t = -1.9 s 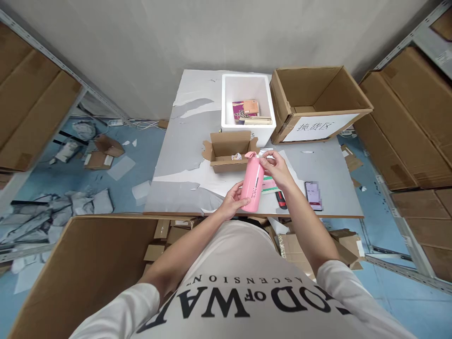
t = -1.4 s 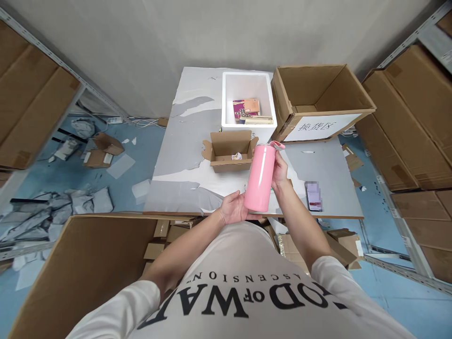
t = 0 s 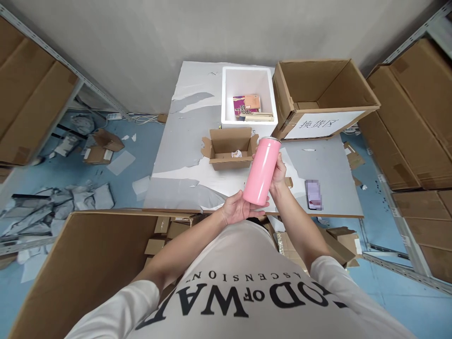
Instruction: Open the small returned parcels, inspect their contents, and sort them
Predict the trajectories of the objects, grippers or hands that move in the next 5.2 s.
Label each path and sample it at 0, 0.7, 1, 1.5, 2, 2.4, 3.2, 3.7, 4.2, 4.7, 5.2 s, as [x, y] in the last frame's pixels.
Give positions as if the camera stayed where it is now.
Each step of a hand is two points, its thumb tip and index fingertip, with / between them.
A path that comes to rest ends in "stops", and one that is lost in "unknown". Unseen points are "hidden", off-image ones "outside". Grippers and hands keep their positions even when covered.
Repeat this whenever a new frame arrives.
pink bottle: [261, 171] [256, 174] [258, 173] [259, 174] [298, 171] [313, 170] [247, 188] [238, 192] [236, 192] stops
mint green product box: [269, 183] [269, 183] [269, 183] [269, 183] [265, 184] [268, 183] [237, 193] [235, 193] [233, 193] [236, 195] [233, 192]
left hand: [242, 190]/[261, 191] [256, 202]/[245, 185] [243, 191]/[248, 184] [245, 195]/[248, 189] [268, 202]/[268, 176] [260, 193]/[266, 176] [235, 202]/[236, 186] [234, 202]/[235, 186] [233, 202]/[233, 188] [234, 202]/[233, 185] [239, 200]/[231, 178]
right hand: [280, 150]/[259, 151] [269, 156]/[269, 148] [273, 153]/[272, 147] [276, 156]/[272, 146] [313, 164]/[321, 152] [325, 172]/[344, 163] [254, 194]/[255, 180] [243, 194]/[240, 187] [243, 193]/[233, 192] [244, 207]/[240, 196] [240, 196]/[237, 193]

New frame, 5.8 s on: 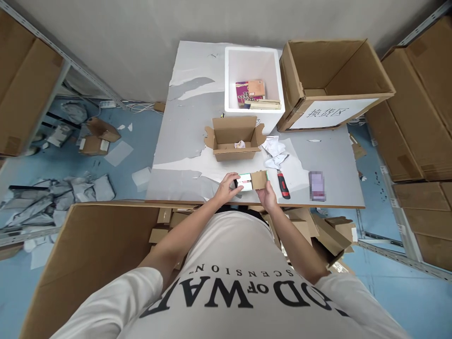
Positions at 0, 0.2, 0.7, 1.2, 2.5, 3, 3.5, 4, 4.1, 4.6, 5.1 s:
mint green product box: [244, 183] [242, 183] [237, 184] [241, 182] [379, 39] [306, 91] stops
long brown cardboard mailer box: [234, 137] [234, 137] [234, 137] [234, 137] [234, 139] [234, 143] [235, 143] [233, 146] [235, 143] [247, 172] [247, 173]
left hand: [242, 187]/[241, 178] [244, 193]/[241, 177] [240, 192]/[237, 174] [240, 193]/[234, 169] [230, 161]/[232, 152] [229, 164]/[231, 155] [226, 161]/[219, 147] [219, 163]/[214, 153] [220, 163]/[218, 155] [230, 184]/[225, 176] [230, 192]/[227, 182]
right hand: [269, 182]/[260, 169] [244, 187]/[246, 169] [233, 188]/[239, 171] [244, 194]/[239, 184] [394, 36]/[433, 16] [305, 98]/[309, 93] [313, 90]/[319, 83] [253, 169]/[251, 156] [253, 166]/[253, 154] [265, 184]/[267, 174] [262, 198]/[267, 184]

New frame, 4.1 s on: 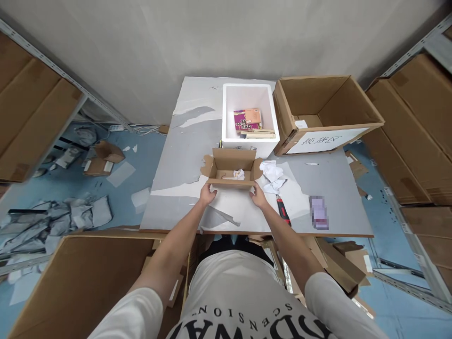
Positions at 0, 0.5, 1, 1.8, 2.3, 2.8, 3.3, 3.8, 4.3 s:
long brown cardboard mailer box: [232, 169] [245, 202] [246, 201] [240, 206] [239, 207] [236, 208] [234, 209] [237, 210] [239, 210]
red and black utility knife: [282, 209] [282, 209] [282, 209] [282, 209] [281, 206] [256, 202] [230, 208] [253, 211] [285, 220]
left hand: [217, 191]/[215, 182] [227, 214]/[222, 205] [227, 221]/[224, 210] [227, 212]/[216, 199] [230, 214]/[217, 205] [231, 214]/[216, 207] stops
right hand: [250, 193]/[251, 180] [263, 215]/[265, 202] [261, 228]/[266, 211] [263, 212]/[260, 211] [279, 215]/[285, 209] [262, 214]/[259, 198] [243, 211]/[229, 204] [263, 214]/[249, 209] [302, 228]/[276, 217]

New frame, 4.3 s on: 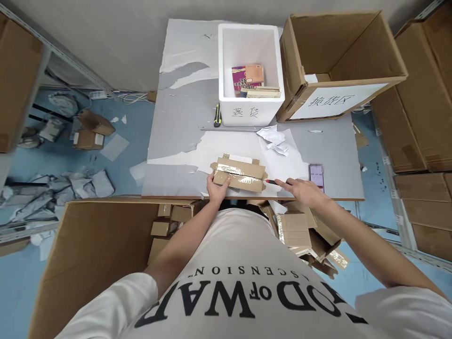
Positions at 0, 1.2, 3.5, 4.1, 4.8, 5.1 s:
long brown cardboard mailer box: [239, 174] [239, 172] hidden [336, 224] stops
red and black utility knife: [284, 183] [281, 172] [283, 178] stops
small crumpled wrapper: hidden hidden [269, 166] [256, 169] [332, 235] hidden
left hand: [229, 180]/[216, 175] [229, 179]/[215, 175] [298, 224]/[304, 210] [240, 174]/[244, 172] [320, 242]/[331, 241] [298, 220]/[305, 211]
right hand: [300, 190]/[275, 181] [280, 171]/[287, 161] unknown

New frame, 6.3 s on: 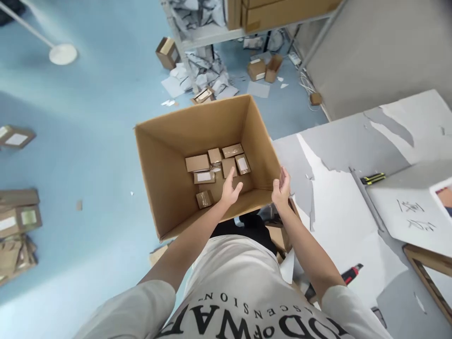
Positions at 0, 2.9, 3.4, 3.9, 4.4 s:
small taped cardboard parcel: [204, 200] [207, 190] [210, 166] [208, 155] [214, 167]
left hand: [241, 183]/[235, 168] [202, 195]/[202, 192] [201, 169]/[201, 166] [194, 158]/[198, 153] [184, 168]/[199, 158]
right hand: [277, 181]/[282, 167] [214, 191]/[212, 185] [219, 165]/[218, 164] [223, 155]/[220, 151] [237, 165]/[230, 156]

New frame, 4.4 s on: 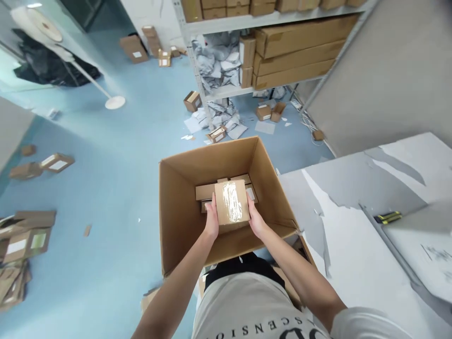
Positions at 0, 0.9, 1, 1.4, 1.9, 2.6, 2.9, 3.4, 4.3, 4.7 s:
small taped cardboard parcel: [232, 202] [402, 308] [415, 318] [416, 316] [418, 317] [400, 307] [404, 304] [400, 298] [390, 299] [379, 287]
left hand: [205, 201]/[216, 191] [388, 281]/[387, 265] [401, 290]/[397, 274] [408, 293]/[399, 277] [421, 295]/[407, 278] [353, 266]/[349, 273] [369, 282]/[368, 290] [367, 278]/[361, 284] [395, 281]/[377, 283] [386, 270]/[370, 269]
right hand: [251, 201]/[244, 191] outside/[430, 326] outside outside/[433, 332] outside/[429, 338] outside/[426, 337] outside/[432, 338] outside/[425, 334] [437, 302]/[420, 298] [432, 301]/[418, 295]

